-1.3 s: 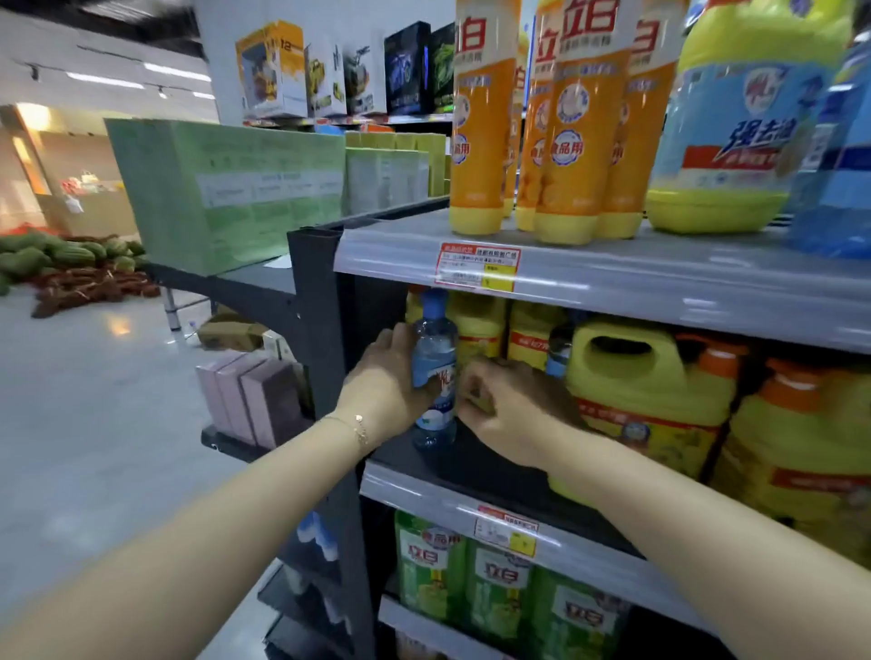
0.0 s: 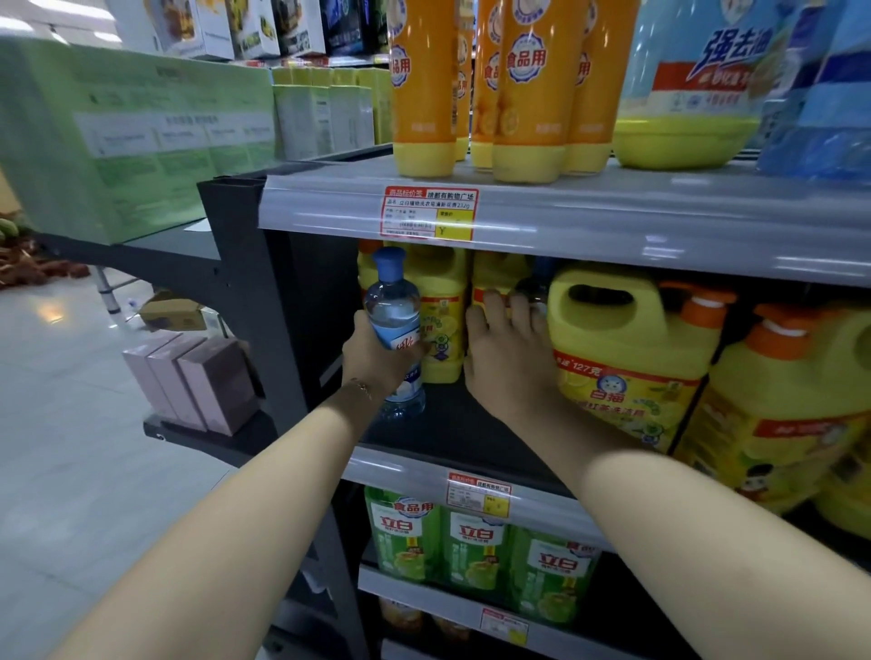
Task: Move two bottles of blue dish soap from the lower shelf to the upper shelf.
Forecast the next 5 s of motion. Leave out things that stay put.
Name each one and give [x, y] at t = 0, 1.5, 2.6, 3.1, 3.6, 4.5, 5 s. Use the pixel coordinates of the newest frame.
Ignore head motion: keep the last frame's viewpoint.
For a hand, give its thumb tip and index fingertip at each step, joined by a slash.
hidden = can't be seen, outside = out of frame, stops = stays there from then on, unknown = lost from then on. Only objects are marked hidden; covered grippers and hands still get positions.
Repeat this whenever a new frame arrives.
clear blue dish soap bottle: [395, 335] [452, 329] outside outside outside outside outside
clear blue dish soap bottle: [536, 288] [553, 357] outside outside outside stops
left hand: [424, 342]/[387, 318] [516, 370]/[470, 297] outside outside outside outside outside
right hand: [485, 369]/[487, 327] [500, 335]/[563, 194] outside outside outside outside outside

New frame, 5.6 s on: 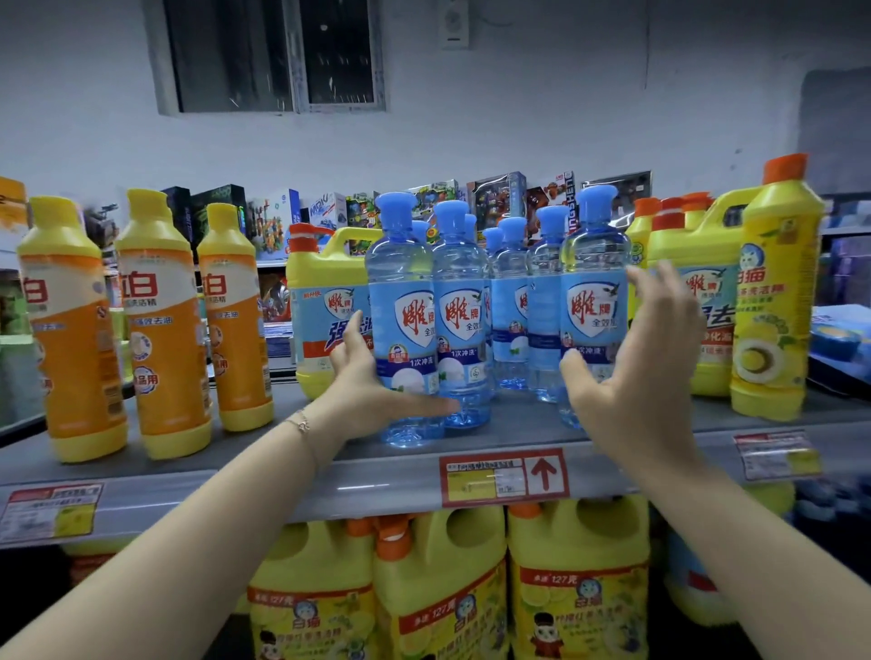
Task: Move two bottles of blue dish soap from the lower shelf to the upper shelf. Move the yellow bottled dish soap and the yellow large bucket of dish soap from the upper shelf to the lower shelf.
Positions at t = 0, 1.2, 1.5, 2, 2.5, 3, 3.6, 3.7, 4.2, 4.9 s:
slim yellow dish soap bottle with orange cap: [776, 290] [773, 281] [725, 254] [630, 253] [609, 296] [591, 354] stops
large yellow pump jug with blue label: [701, 297] [701, 297] [701, 297] [701, 297] [701, 297] [743, 296] [749, 295] [748, 292] [837, 279] outside
left hand: [453, 404]/[359, 304] [589, 425]/[604, 383] [711, 420]/[661, 308] [683, 406]/[638, 309] [614, 413]/[583, 340] [700, 406]/[699, 381] [703, 380]/[673, 361] [701, 383]/[674, 355] [659, 380]/[623, 349] outside/[840, 351]
right hand: [573, 344]/[631, 270] [719, 326]/[792, 274] [660, 316]/[729, 244] [600, 315]/[644, 258] [589, 311]/[631, 291] [738, 313]/[836, 266] [713, 322]/[777, 305] [710, 327]/[786, 307] [770, 321]/outside outside

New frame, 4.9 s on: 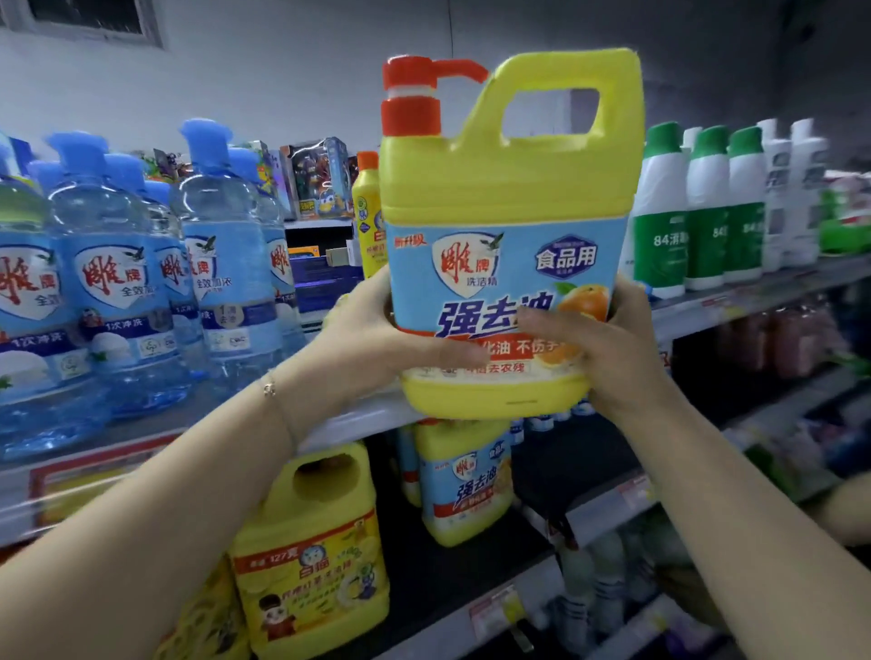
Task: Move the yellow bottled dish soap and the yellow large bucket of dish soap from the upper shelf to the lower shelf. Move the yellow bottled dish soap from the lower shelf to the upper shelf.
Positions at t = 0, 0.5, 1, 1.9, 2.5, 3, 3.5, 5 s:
slim yellow dish soap bottle with orange cap: [344, 316] [344, 316] [344, 316] [344, 316] [344, 316] [344, 316] [342, 329] [411, 232]
large yellow pump jug with blue label: [506, 245] [529, 444] [487, 483] [478, 489] stops
left hand: [485, 369]/[463, 284] [517, 532]/[470, 456] [498, 556]/[450, 487] [470, 518]/[436, 478] [465, 519]/[434, 495] [393, 437]/[387, 440] [294, 349]/[288, 347] [409, 316]/[385, 278]
right hand: [500, 340]/[529, 272] [546, 508]/[527, 445] [511, 532]/[502, 476] [488, 511]/[514, 476] [482, 510]/[519, 505] [394, 424]/[408, 438] [310, 315]/[324, 320] [377, 286]/[410, 255]

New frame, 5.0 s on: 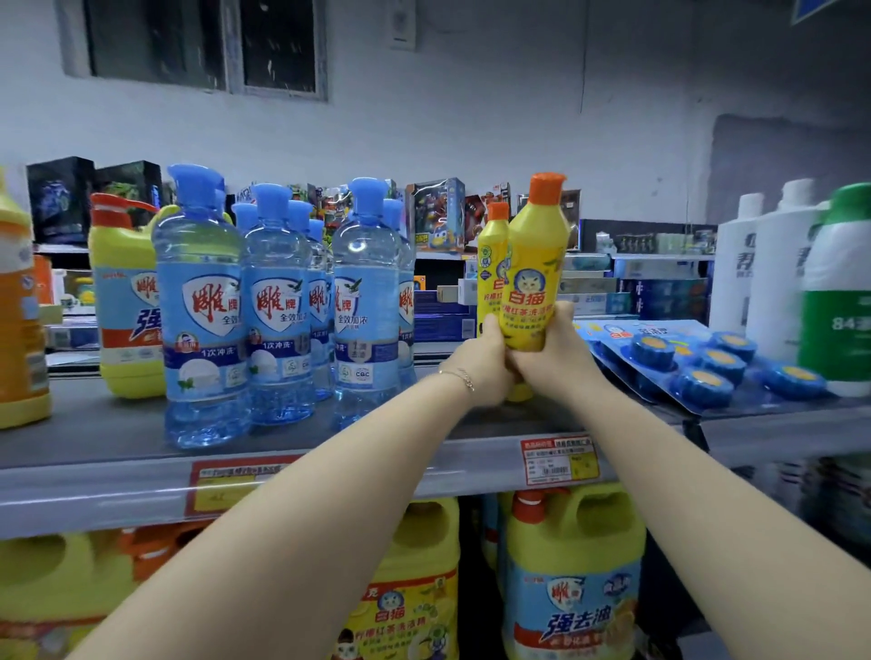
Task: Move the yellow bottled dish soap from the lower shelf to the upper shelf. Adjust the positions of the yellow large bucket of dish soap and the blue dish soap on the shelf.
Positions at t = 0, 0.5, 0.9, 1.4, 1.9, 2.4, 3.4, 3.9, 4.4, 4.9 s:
slim yellow dish soap bottle with orange cap: [532, 286] [515, 296] stops
large yellow pump jug with blue label: [131, 299] [131, 299] [131, 299] [131, 299] [163, 299] stops
large yellow pump jug with yellow and red label: hidden hidden hidden [72, 643] [72, 643] [72, 643] [58, 632] outside outside outside
clear blue dish soap bottle: hidden hidden hidden hidden hidden hidden hidden [70, 597] [144, 555] outside
left hand: [520, 372]/[501, 330] [512, 364]/[494, 351] [499, 359]/[490, 343] [103, 322]/[87, 354] [152, 335]/[97, 312] [145, 342]/[134, 328] outside/[68, 602] outside outside outside
right hand: [493, 338]/[530, 311] [497, 340]/[517, 316] [489, 319]/[494, 316] [128, 369]/[156, 376] [5, 388]/[41, 391] [26, 420]/[62, 426] outside outside [93, 595]/[190, 541] outside

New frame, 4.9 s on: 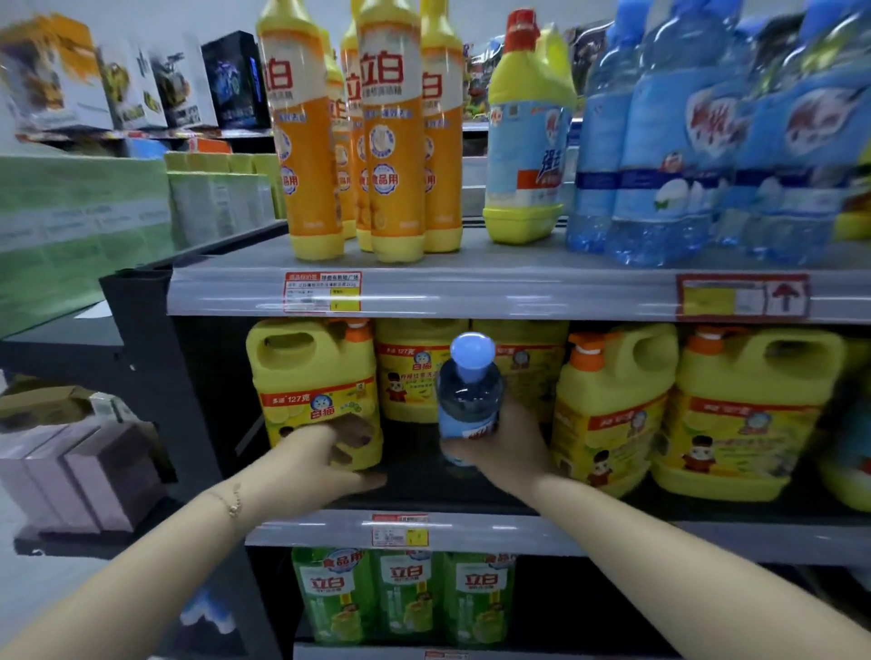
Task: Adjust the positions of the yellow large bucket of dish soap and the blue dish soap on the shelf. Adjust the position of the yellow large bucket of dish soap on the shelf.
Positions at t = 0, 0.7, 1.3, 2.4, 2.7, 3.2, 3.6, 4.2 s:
large yellow pump jug with yellow and red label: [612, 412] [612, 412] [615, 420] [509, 398] [486, 391] [475, 387] [462, 379] [462, 379]
large yellow pump jug with yellow and red label: [744, 412] [744, 412] [744, 412] [744, 412] [744, 412] [744, 412] [744, 412] [662, 413]
clear blue dish soap bottle: [470, 401] [862, 46] [767, 116] [751, 137] stops
left hand: [386, 478]/[380, 434] [695, 223]/[685, 204] [608, 450]/[547, 377] [499, 429]/[474, 365] [480, 407]/[408, 342] [500, 427]/[518, 387] [653, 468]/[615, 401] [653, 464]/[617, 394]
right hand: [443, 448]/[457, 393] [771, 97]/outside [742, 115]/outside [743, 176]/[756, 167] [650, 324]/[652, 333] [594, 448]/[594, 447] [689, 445]/[690, 448] [684, 454]/[687, 407]

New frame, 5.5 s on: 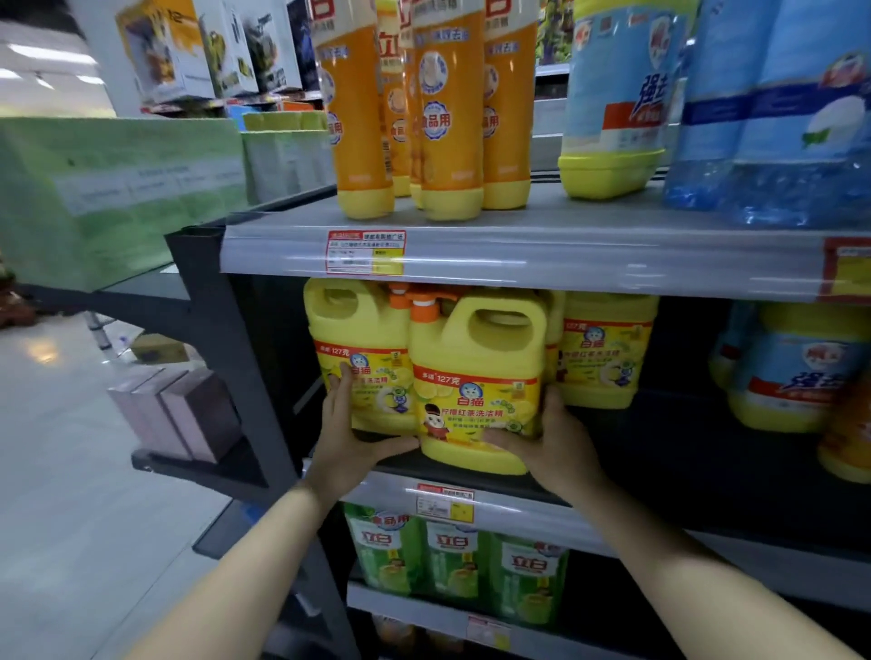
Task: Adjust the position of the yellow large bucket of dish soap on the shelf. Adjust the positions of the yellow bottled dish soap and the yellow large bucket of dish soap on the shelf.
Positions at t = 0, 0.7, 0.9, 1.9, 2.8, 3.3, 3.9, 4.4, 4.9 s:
large yellow pump jug with yellow and red label: [551, 340] [551, 340] [551, 340] [492, 355] [476, 358] stops
large yellow pump jug with yellow and red label: [476, 381] [407, 385] [377, 384] [355, 379] [351, 395] stops
orange-label dish soap bottle with yellow cap: [852, 429] [852, 429] [852, 429] [852, 429] [852, 429] [865, 391] [842, 421] [650, 343] outside
left hand: [422, 440]/[350, 360] [396, 462]/[343, 380] [384, 431]/[323, 371] [432, 424]/[300, 375] [570, 454]/[583, 414] outside outside [730, 431]/[689, 353] [629, 23]/outside
right hand: [479, 432]/[518, 393] [415, 447]/[440, 392] [383, 443]/[419, 388] [488, 406]/[554, 349] [600, 432]/[603, 415] outside outside [733, 419]/[717, 305] outside

